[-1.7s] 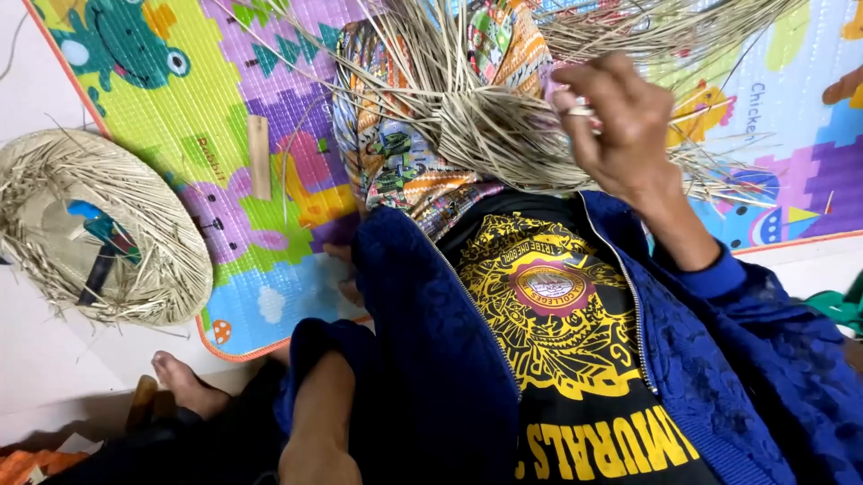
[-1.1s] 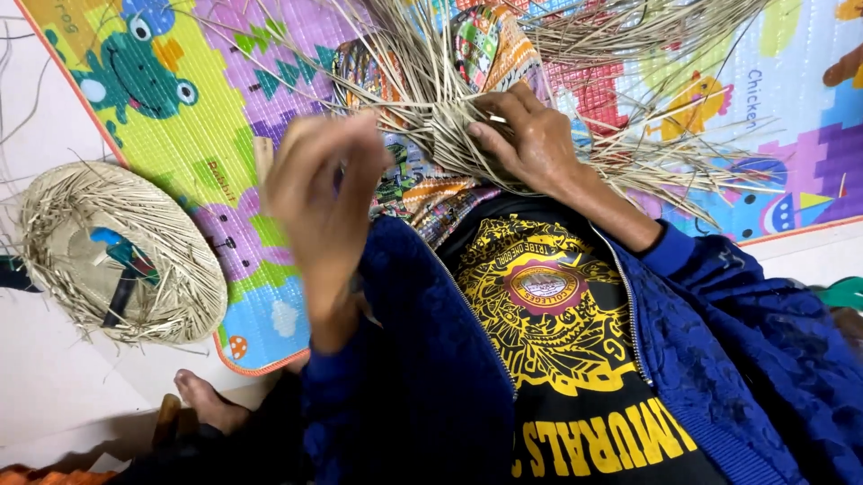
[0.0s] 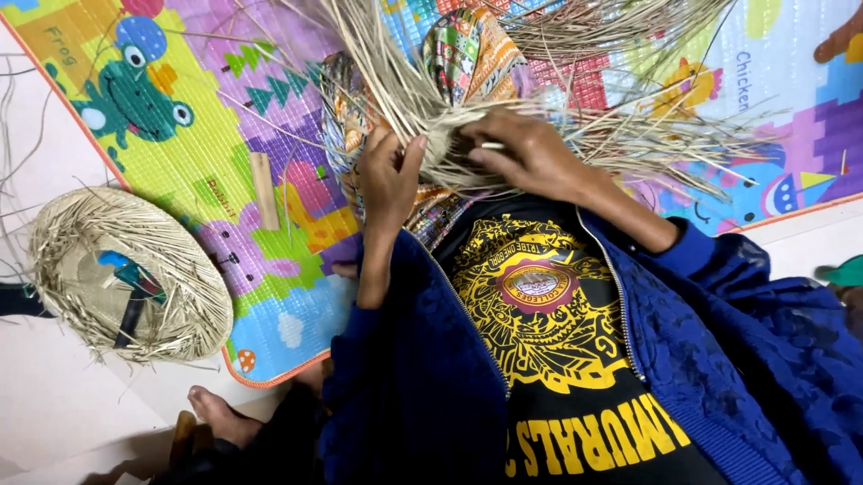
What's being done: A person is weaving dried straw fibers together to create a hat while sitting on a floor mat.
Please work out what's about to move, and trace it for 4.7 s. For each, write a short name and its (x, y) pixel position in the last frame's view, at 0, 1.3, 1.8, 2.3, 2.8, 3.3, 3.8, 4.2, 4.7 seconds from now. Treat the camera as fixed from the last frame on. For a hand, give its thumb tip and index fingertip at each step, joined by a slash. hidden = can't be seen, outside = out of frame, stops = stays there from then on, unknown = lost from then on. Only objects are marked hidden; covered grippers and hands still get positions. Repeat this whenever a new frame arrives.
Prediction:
single long straw strand: (494, 145) hidden (420, 180) (328, 143) (385, 76) (412, 53) (461, 68) (484, 41) (425, 115)
left hand: (417, 136)/(401, 165) (449, 186)/(458, 173) (410, 183)/(405, 178) (110, 240)/(93, 235) (160, 206)/(142, 201) (163, 194)/(153, 181) (219, 173)/(207, 159) (277, 157)/(273, 138) (346, 149)/(344, 132)
right hand: (474, 154)/(465, 134) (440, 189)/(435, 186) (444, 186)/(437, 149) (554, 53)/(548, 69) outside outside outside outside (439, 124)/(435, 106)

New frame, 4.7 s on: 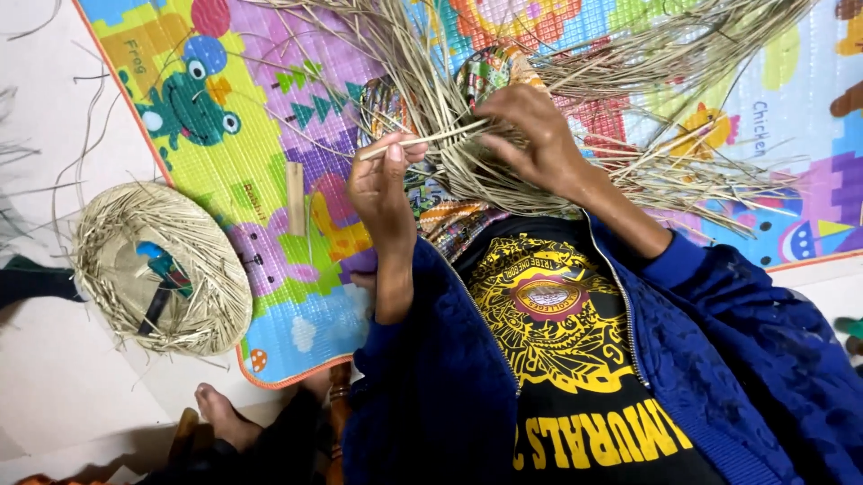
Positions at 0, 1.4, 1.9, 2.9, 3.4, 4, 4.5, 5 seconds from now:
partly woven straw hat with long loose fibers: (465, 151) (465, 151) (448, 159) stops
single long straw strand: (472, 127) (441, 127) hidden hidden hidden hidden hidden hidden
left hand: (399, 150)/(399, 135) (226, 161)/(252, 98) (431, 151)/(424, 137) (433, 145)/(427, 154) (436, 145)/(428, 166) (444, 153)/(425, 174) (438, 151)/(430, 166) (443, 149)/(436, 160)
right hand: (482, 136)/(480, 121) (512, 120)/(512, 119) (464, 136)/(467, 143) (458, 147)/(461, 155) (462, 137)/(466, 140) (463, 141)/(466, 144) (458, 146)/(457, 144) (456, 145)/(456, 141)

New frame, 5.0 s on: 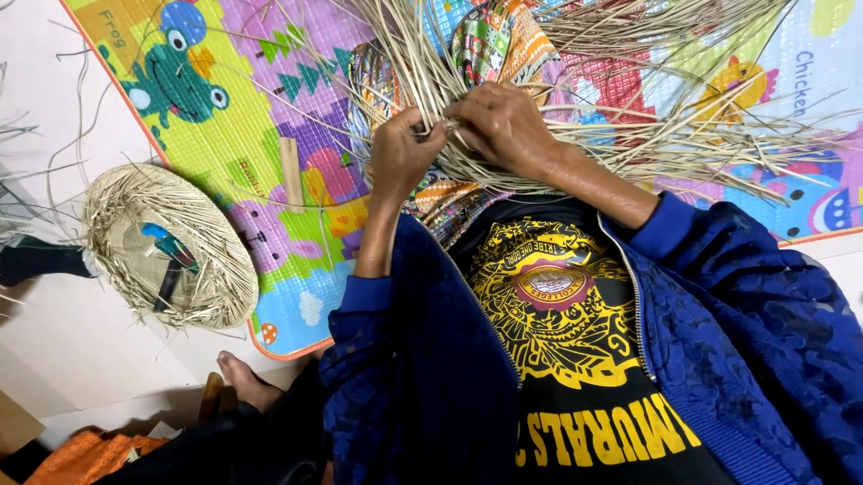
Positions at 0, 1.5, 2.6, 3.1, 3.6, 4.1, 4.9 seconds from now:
partly woven straw hat with long loose fibers: (452, 135) (455, 131) (458, 130) (458, 126) (457, 121) (453, 115) (456, 122)
left hand: (442, 123)/(435, 136) (446, 118)/(428, 137) (448, 117)/(433, 133) (447, 115)/(451, 113) (447, 109)/(450, 118) (442, 108)/(447, 114) (447, 111)/(436, 136)
right hand: (455, 120)/(455, 116) (461, 126)/(458, 118) (464, 116)/(474, 113) (466, 128)/(473, 129) (474, 127)/(469, 124) (475, 127)/(472, 125) (467, 160)/(463, 154)

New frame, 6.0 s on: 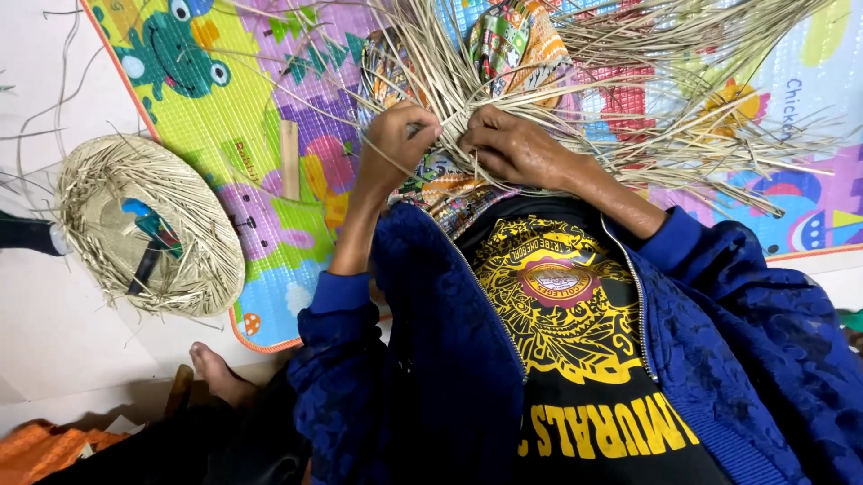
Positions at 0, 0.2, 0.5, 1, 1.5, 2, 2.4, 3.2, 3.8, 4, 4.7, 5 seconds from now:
left hand: (440, 127)/(440, 128) (438, 128)/(442, 129) (436, 127)/(441, 123) (439, 132)/(440, 128) (448, 134)/(445, 130) (447, 136)/(446, 132) (450, 141)/(447, 138) (436, 128)/(426, 139) (441, 127)/(442, 127) (450, 134)/(444, 123) (439, 140)/(444, 131) (435, 140)/(436, 122)
right hand: (481, 155)/(471, 151) (525, 179)/(502, 177) (650, 196)/(617, 197) (489, 181)/(481, 177) (482, 182)/(482, 169) (474, 159)/(483, 174) (466, 139)/(457, 129) (458, 133)/(464, 133) (460, 128)/(464, 133) (459, 130)/(465, 135) (449, 138)/(451, 137) (453, 152)/(456, 150)

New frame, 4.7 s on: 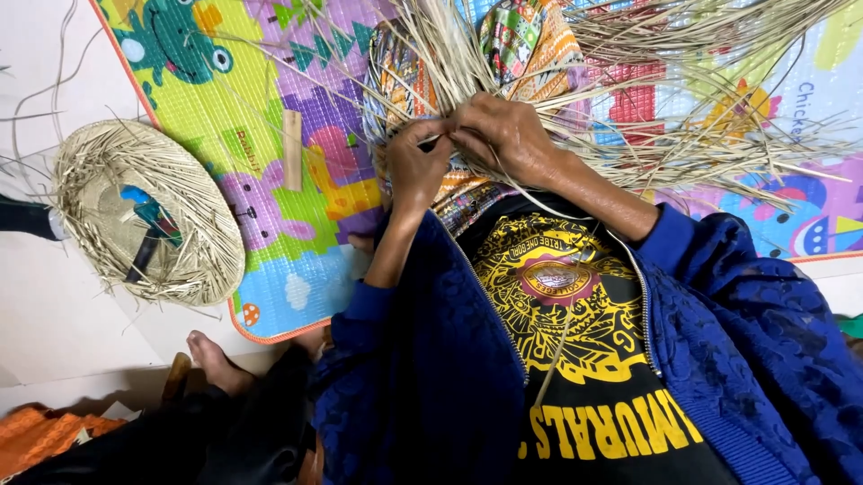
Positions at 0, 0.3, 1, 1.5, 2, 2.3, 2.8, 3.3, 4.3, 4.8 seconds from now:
partly woven straw hat with long loose fibers: (457, 124) (456, 126) (456, 122) (458, 123) (464, 121) (465, 121) (468, 119) (473, 119) (475, 123) (472, 115)
left hand: (444, 135)/(449, 125) (440, 134)/(441, 116) (455, 122)/(431, 91) (450, 129)/(450, 128) (455, 132)/(459, 126) (449, 130)/(449, 129) (454, 125)/(452, 132) (460, 123)/(460, 137) (469, 128)/(469, 128) (457, 123)/(457, 129)
right hand: (454, 133)/(457, 132) (458, 147)/(461, 145) (455, 100)/(453, 99) (460, 121)/(455, 119) (464, 135)/(471, 131) (471, 146)/(468, 143) (476, 157)/(483, 149) (476, 144)/(484, 154) (481, 122)/(486, 116) (475, 148)/(475, 140)

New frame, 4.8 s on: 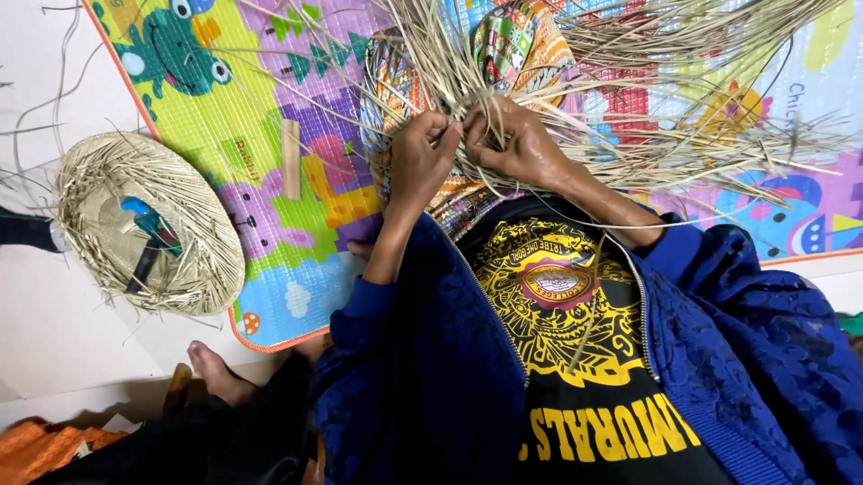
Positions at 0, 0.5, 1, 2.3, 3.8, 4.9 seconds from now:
right hand: (470, 151)/(469, 143) (477, 153)/(481, 146) (480, 142)/(488, 140) (466, 128)/(464, 119) (476, 130)/(466, 124) (457, 141)/(461, 136)

